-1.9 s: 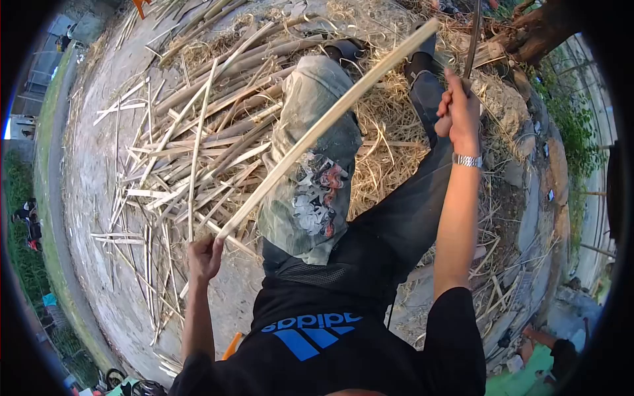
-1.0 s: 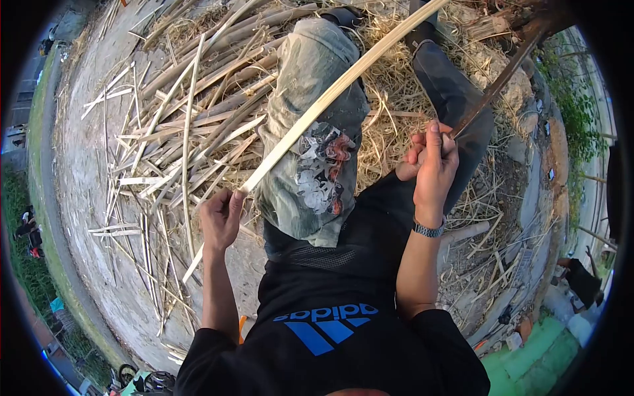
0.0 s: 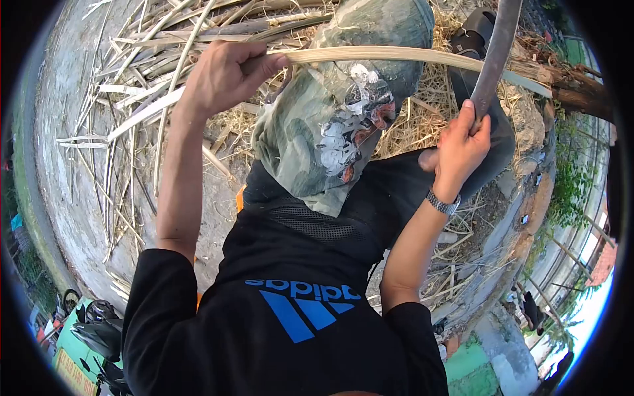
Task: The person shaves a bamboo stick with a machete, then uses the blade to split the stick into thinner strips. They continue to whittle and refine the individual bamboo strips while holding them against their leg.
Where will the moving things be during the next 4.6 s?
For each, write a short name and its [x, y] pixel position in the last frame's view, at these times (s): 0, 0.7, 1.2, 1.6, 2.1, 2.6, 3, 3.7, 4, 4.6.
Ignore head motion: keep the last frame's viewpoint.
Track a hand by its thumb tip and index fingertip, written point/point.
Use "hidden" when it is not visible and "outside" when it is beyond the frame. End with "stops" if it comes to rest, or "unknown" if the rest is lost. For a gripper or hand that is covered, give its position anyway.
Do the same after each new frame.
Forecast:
long flat bamboo strip: [342, 53] [390, 52] [318, 59] [337, 52] [341, 64] [309, 88] [306, 90] [292, 87] [264, 116] [281, 130]
machete with wooden handle: [493, 64] [384, 56] [518, 75] [496, 69] [425, 29] [371, 45] [410, 23] [476, 35] [359, 35] [360, 27]
left hand: [286, 59]/[250, 69] [328, 54]/[294, 61] [162, 121]/[148, 143] [179, 108]/[162, 125] [323, 67]/[293, 81] [283, 99]/[258, 111] [263, 110]/[246, 125] [246, 117]/[229, 133] [227, 142]/[210, 159] [274, 147]/[252, 165]
right hand: [468, 99]/[459, 117] [389, 97]/[402, 108] [504, 95]/[497, 105] [480, 98]/[477, 109] [423, 91]/[434, 94] [405, 101]/[419, 99] [429, 73]/[436, 90] [484, 77]/[469, 93] [386, 86]/[410, 95] [390, 72]/[415, 75]

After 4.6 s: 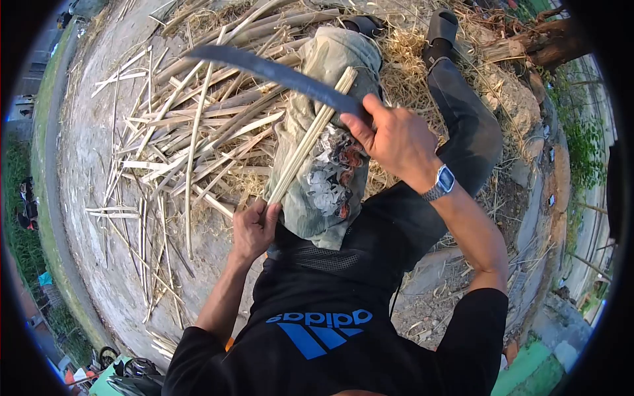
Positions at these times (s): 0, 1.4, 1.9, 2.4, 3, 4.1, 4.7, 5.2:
long flat bamboo strip: [281, 186] [287, 131] [316, 107] [344, 95] [317, 106] [340, 96] [358, 88] [357, 92]
machete with wooden handle: [312, 89] [410, 64] [454, 67] [431, 69] [430, 76] [410, 68] [315, 86] [338, 84]
left hand: [278, 201]/[264, 218] [204, 186]/[199, 199] [239, 140]/[225, 153] [257, 131]/[243, 143] [194, 181]/[192, 187] [246, 140]/[237, 148] [281, 128]/[272, 136] [266, 138]/[260, 140]
right hand: [344, 119]/[370, 111] [427, 75]/[430, 99] [448, 76]/[450, 103] [428, 84]/[428, 110] [431, 93]/[436, 113] [414, 89]/[416, 108] [347, 129]/[358, 145] [367, 123]/[382, 141]

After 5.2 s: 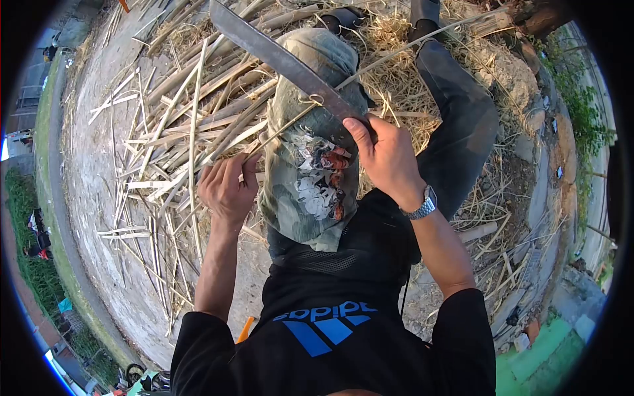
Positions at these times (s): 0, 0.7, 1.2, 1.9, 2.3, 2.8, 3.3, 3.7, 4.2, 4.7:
long flat bamboo strip: [335, 90] [319, 92] [325, 95] [321, 94] [318, 94] [316, 95] [324, 88] stops
machete with wooden handle: [312, 85] [400, 48] [463, 45] [494, 375] [529, 360] [542, 348] [525, 357] [521, 358] [471, 52] [352, 59]
left hand: [250, 150]/[244, 153] [244, 156]/[235, 165] [222, 184]/[214, 197] unknown
right hand: [346, 121]/[367, 136] [398, 77]/[405, 98] [460, 74]/[450, 96] [496, 394]/[510, 379] [508, 361]/[518, 341] [554, 335]/[562, 320] [508, 361]/[531, 340] unknown

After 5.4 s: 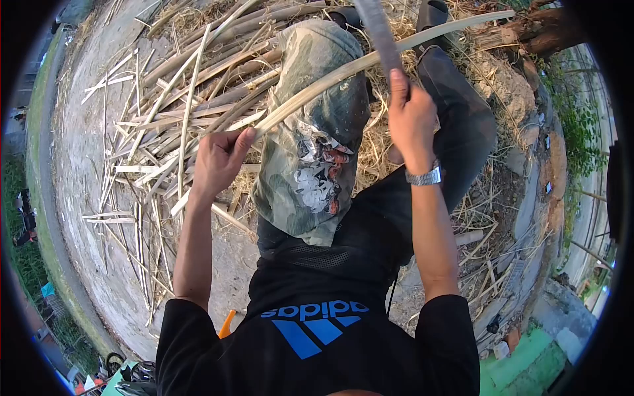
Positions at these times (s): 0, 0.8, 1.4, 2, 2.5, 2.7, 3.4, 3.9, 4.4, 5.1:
long flat bamboo strip: [337, 75] [344, 74] [348, 72] [320, 92] [334, 83] [345, 82] [352, 74] [217, 14] [274, 116] [294, 77]
machete with wooden handle: [386, 48] [371, 56] [456, 47] [414, 55] [402, 44] [358, 48] [325, 52] [409, 52] [478, 66] [333, 65]
left hand: [250, 129]/[235, 155] [273, 114]/[259, 129] [276, 109]/[259, 129] [201, 163]/[187, 171] [235, 141]/[218, 159] [258, 126]/[238, 143] [288, 111]/[268, 131] [288, 42]/[302, 48] [182, 179]/[195, 159] [230, 162]/[235, 163]
right hand: [389, 72]/[389, 93] [387, 76]/[384, 105] [448, 56]/[431, 84] [420, 71]/[410, 99] [401, 68]/[391, 98] [375, 78]/[369, 112] [361, 88]/[353, 127] [359, 106]/[378, 109] [445, 102]/[454, 103] [394, 184]/[395, 159]

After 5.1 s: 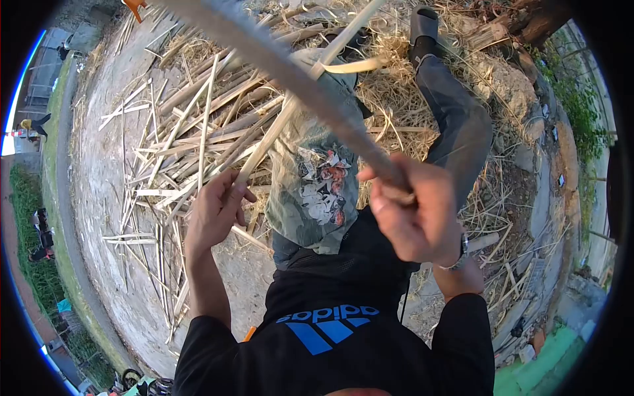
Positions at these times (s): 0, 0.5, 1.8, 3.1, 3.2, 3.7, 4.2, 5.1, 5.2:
long flat bamboo strip: [292, 104] [286, 100] [283, 137] [284, 145] [283, 143] [284, 140] [283, 141] [296, 134] [299, 131]
machete with wooden handle: [312, 94] [298, 170] [389, 25] [348, 62] [362, 45] [431, 43] [402, 34] [390, 54] [361, 69]
left hand: [242, 182]/[247, 182] [244, 187]/[253, 195] [231, 218]/[232, 226] [206, 219]/[207, 234] [206, 219]/[206, 233] [207, 223]/[207, 238] [201, 223]/[201, 235] [219, 206]/[216, 217] [227, 201]/[221, 206]
right hand: [374, 188]/[374, 166] [342, 190]/[348, 163] [407, 52]/[424, 68] [376, 85]/[391, 92] [381, 69]/[398, 80] [421, 59]/[426, 67] [381, 53]/[400, 47] [402, 82]/[405, 88] [379, 104]/[386, 100]

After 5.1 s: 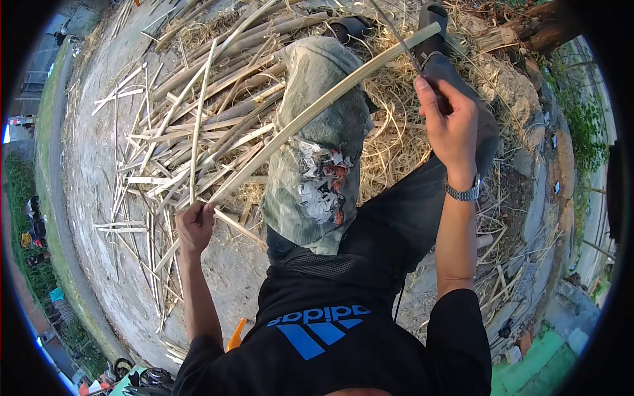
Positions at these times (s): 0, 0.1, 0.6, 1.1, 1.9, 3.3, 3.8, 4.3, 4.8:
long flat bamboo strip: [295, 126] [299, 123] [294, 134] [294, 134] [317, 134] [290, 145] [278, 145] [304, 131] [278, 161]
machete with wooden handle: [406, 49] [373, 63] [333, 83] [410, 38] [293, 151] [399, 52] [463, 38] [457, 41] [387, 93]
left hand: [212, 200]/[209, 211] [220, 195]/[214, 200] [229, 200]/[222, 200] [226, 202]/[220, 207] [277, 173]/[279, 195] [209, 218]/[212, 235] [200, 224]/[202, 239] [212, 197]/[207, 203] [277, 166]/[266, 165]
right hand: [417, 81]/[418, 87] [391, 103]/[397, 98] [367, 118]/[394, 128] [420, 62]/[435, 94] [326, 172]/[360, 174] [394, 77]/[411, 104] [460, 55]/[455, 83] [404, 69]/[423, 90] [361, 142]/[379, 153]

